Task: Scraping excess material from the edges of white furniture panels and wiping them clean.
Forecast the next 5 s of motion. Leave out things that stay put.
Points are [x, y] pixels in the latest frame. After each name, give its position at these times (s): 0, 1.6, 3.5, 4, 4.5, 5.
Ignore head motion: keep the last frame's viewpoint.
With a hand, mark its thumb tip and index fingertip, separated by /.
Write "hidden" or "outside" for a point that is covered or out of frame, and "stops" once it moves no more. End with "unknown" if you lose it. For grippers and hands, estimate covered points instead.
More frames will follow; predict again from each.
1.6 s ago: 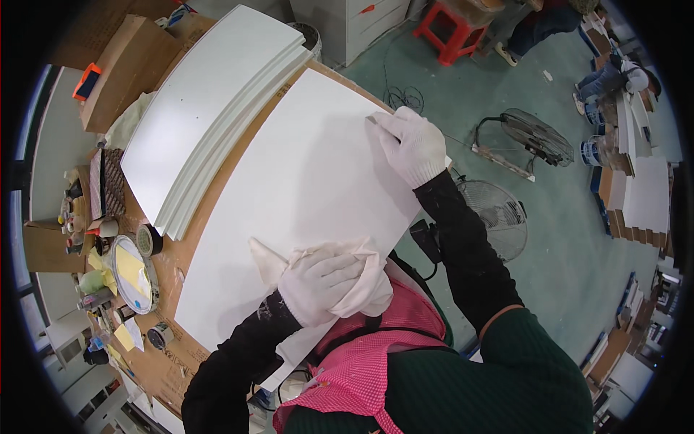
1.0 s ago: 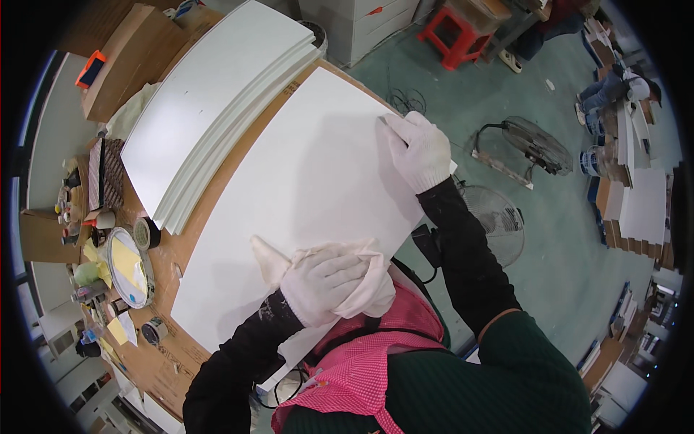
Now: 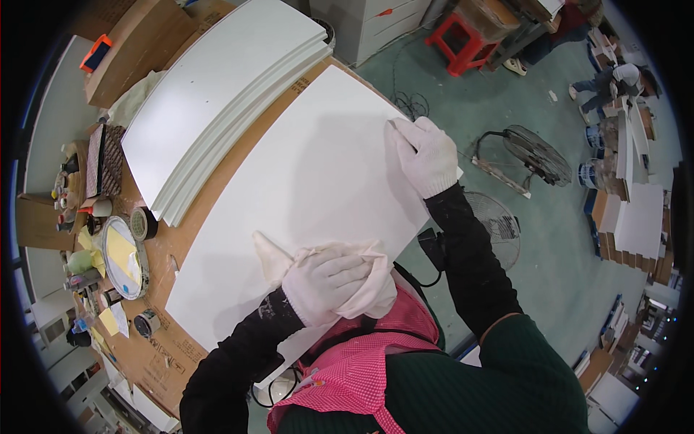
cream wiping cloth: [358, 278] [358, 277] [376, 197] [373, 262] [310, 254] [312, 254]
scraper knife with dark handle: [403, 137] [392, 133] [528, 207] [466, 178] [417, 227] [465, 174]
left hand: [349, 299]/[366, 276] [349, 294]/[372, 273] [389, 214]/[385, 165] [374, 278]/[400, 251] [316, 273]/[312, 242] [319, 273]/[311, 239]
right hand: [399, 134]/[395, 122] [390, 135]/[383, 124] [538, 198]/[533, 189] [460, 174]/[463, 161] [415, 234]/[408, 216] [460, 174]/[459, 162]

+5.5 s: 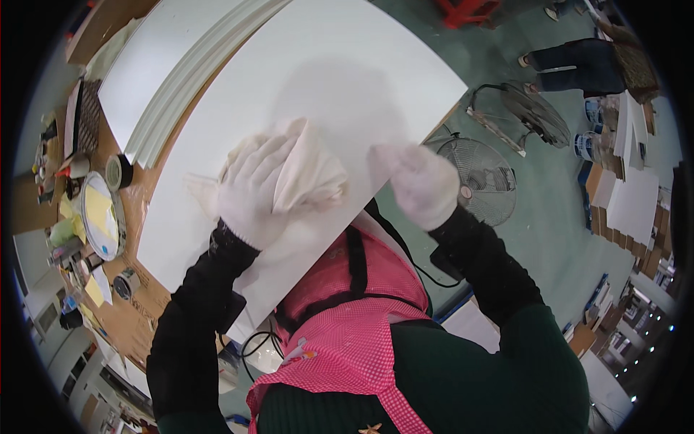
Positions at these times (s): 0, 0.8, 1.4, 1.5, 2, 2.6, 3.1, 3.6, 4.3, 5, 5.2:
cream wiping cloth: [298, 171] [331, 255] [187, 224] [186, 225] [190, 228] [188, 230] [186, 231] [190, 222] [188, 226] [191, 220] [195, 217]
scraper knife with dark handle: [388, 159] [329, 226] [292, 270] [286, 276] [452, 87] [309, 248] [260, 329] [271, 280] [256, 339] [253, 294] [277, 225]
left hand: [304, 197]/[295, 151] [339, 273]/[361, 240] [191, 243]/[177, 223] [190, 241]/[176, 220] [190, 233]/[172, 209] [196, 230]/[172, 216] [198, 230]/[171, 209] [203, 222]/[180, 202] [203, 230]/[179, 210] [199, 228]/[184, 211] [200, 224]/[185, 206]
right hand: [392, 166]/[381, 154] [350, 338]/[322, 338] [331, 242]/[315, 231] [294, 287]/[283, 282] [448, 90]/[449, 78] [308, 253]/[306, 248] [271, 338]/[267, 335] [275, 281]/[263, 274] [269, 349]/[270, 347] [264, 295]/[255, 287] [277, 231]/[283, 212]

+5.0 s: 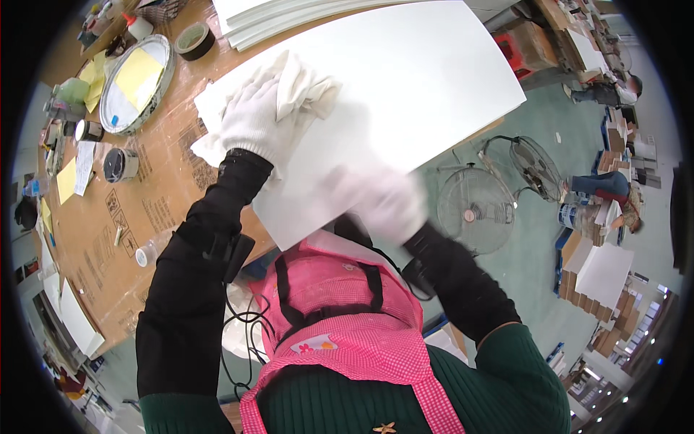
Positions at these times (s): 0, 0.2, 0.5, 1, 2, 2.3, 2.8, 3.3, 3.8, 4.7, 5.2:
cream wiping cloth: [291, 92] [300, 90] [295, 91] [300, 91] [305, 91] [303, 89] [307, 86] [304, 89] [330, 121] [203, 109] [389, 171]
scraper knife with dark handle: [342, 182] [386, 131] [329, 189] [389, 135] [281, 259] [428, 146] [403, 172] [356, 198] [330, 268] [351, 159] [433, 95]
left hand: [294, 104]/[289, 81] [302, 98]/[296, 75] [302, 99]/[293, 76] [301, 103]/[290, 73] [314, 103]/[296, 69] [310, 97]/[293, 68] [308, 96]/[293, 69] [306, 97]/[291, 69] [368, 124]/[338, 95] [207, 112]/[201, 120] [392, 191]/[382, 152]
right hand: [359, 184]/[349, 174] [390, 132]/[395, 123] [347, 192]/[340, 187] [381, 138]/[389, 130] [300, 254]/[293, 247] [423, 144]/[429, 132] [394, 171]/[392, 161] [345, 206]/[341, 196] [326, 278]/[315, 262] [340, 138]/[336, 124] [439, 72]/[431, 61]

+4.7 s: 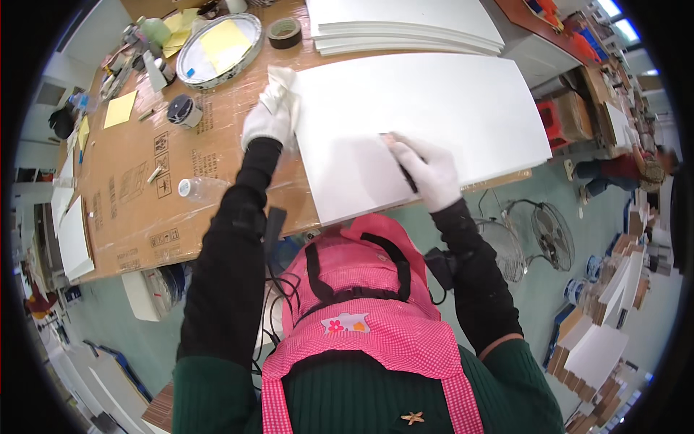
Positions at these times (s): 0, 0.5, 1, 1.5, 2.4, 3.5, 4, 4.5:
cream wiping cloth: [281, 92] [428, 180] [261, 115] [356, 78] [513, 82] [551, 181] [501, 198] [349, 235]
scraper knife with dark handle: [401, 165] [476, 131] [458, 142] [448, 160] [530, 228] [523, 228] [525, 231] [521, 188]
left hand: [286, 95]/[275, 101] [428, 199]/[427, 167] [265, 101]/[248, 106] [350, 92]/[337, 59] [504, 91]/[505, 67] [527, 186]/[543, 166] [470, 207]/[491, 188] [340, 242]/[338, 222]
right hand: [398, 145]/[395, 135] [484, 113]/[479, 104] [466, 125]/[453, 117] [457, 139]/[432, 128] [540, 218]/[531, 210] [532, 219]/[524, 213] [534, 222]/[526, 214] [531, 176]/[513, 169]

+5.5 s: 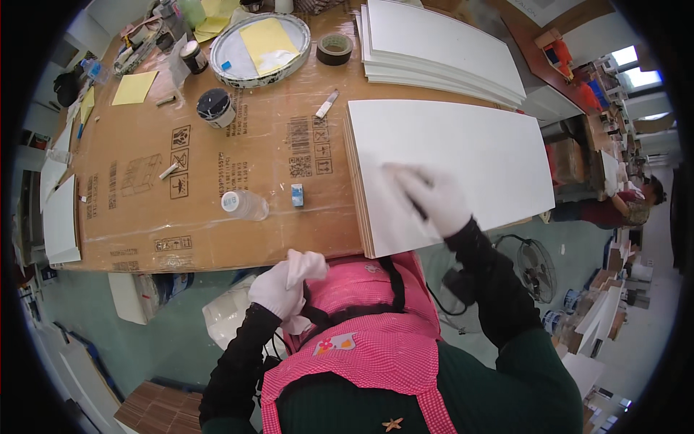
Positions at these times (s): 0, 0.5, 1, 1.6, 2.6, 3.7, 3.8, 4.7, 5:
cream wiping cloth: [304, 273] [321, 269] [320, 270] [332, 207] [323, 223] stops
scraper knife with dark handle: [410, 197] [402, 117] [403, 137] [451, 154] [466, 170] [463, 169] [463, 169] [444, 163] [414, 169]
clear plastic bottle with white cap: [245, 205] [245, 205] [245, 205] [245, 205] [340, 170] [317, 182] [316, 186] [296, 204] [218, 190]
left hand: [301, 279]/[298, 272] [321, 256]/[325, 249] [322, 237]/[320, 239] [354, 239]/[342, 213] [324, 191]/[326, 148] [309, 204]/[302, 164] [308, 209]/[299, 169] [302, 226]/[290, 190] [239, 183]/[216, 171]
right hand: [402, 177]/[392, 165] [399, 118]/[395, 110] [404, 139]/[394, 128] [449, 154]/[447, 143] [463, 168]/[463, 158] [460, 167]/[460, 157] [460, 167]/[460, 157] [442, 161]/[439, 153] [419, 166]/[418, 154]

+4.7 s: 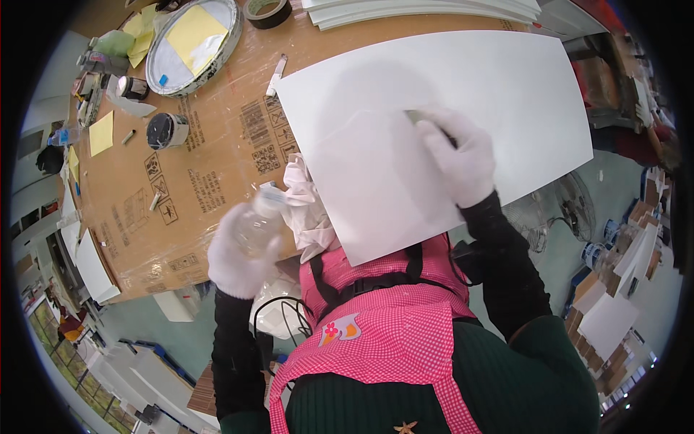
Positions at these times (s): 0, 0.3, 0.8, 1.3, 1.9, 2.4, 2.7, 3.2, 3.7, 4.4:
scraper knife with dark handle: [432, 127] [390, 143] [397, 150] [397, 149] [399, 149] [397, 134] [396, 133] [392, 139] [348, 168] [358, 158]
clear plastic bottle with white cap: [258, 220] [192, 218] [198, 215] [197, 218] [193, 220] [195, 219] stops
left hand: [272, 240]/[247, 208] [210, 201]/[186, 197] [228, 195]/[205, 192] stops
right hand: [428, 126]/[424, 112] [396, 138]/[392, 121] [399, 145]/[392, 125] [399, 152]/[394, 129] [395, 155]/[392, 132] [395, 147]/[392, 122] [396, 144]/[392, 119] [388, 152]/[383, 128] [360, 172]/[346, 144] [361, 168]/[346, 143]

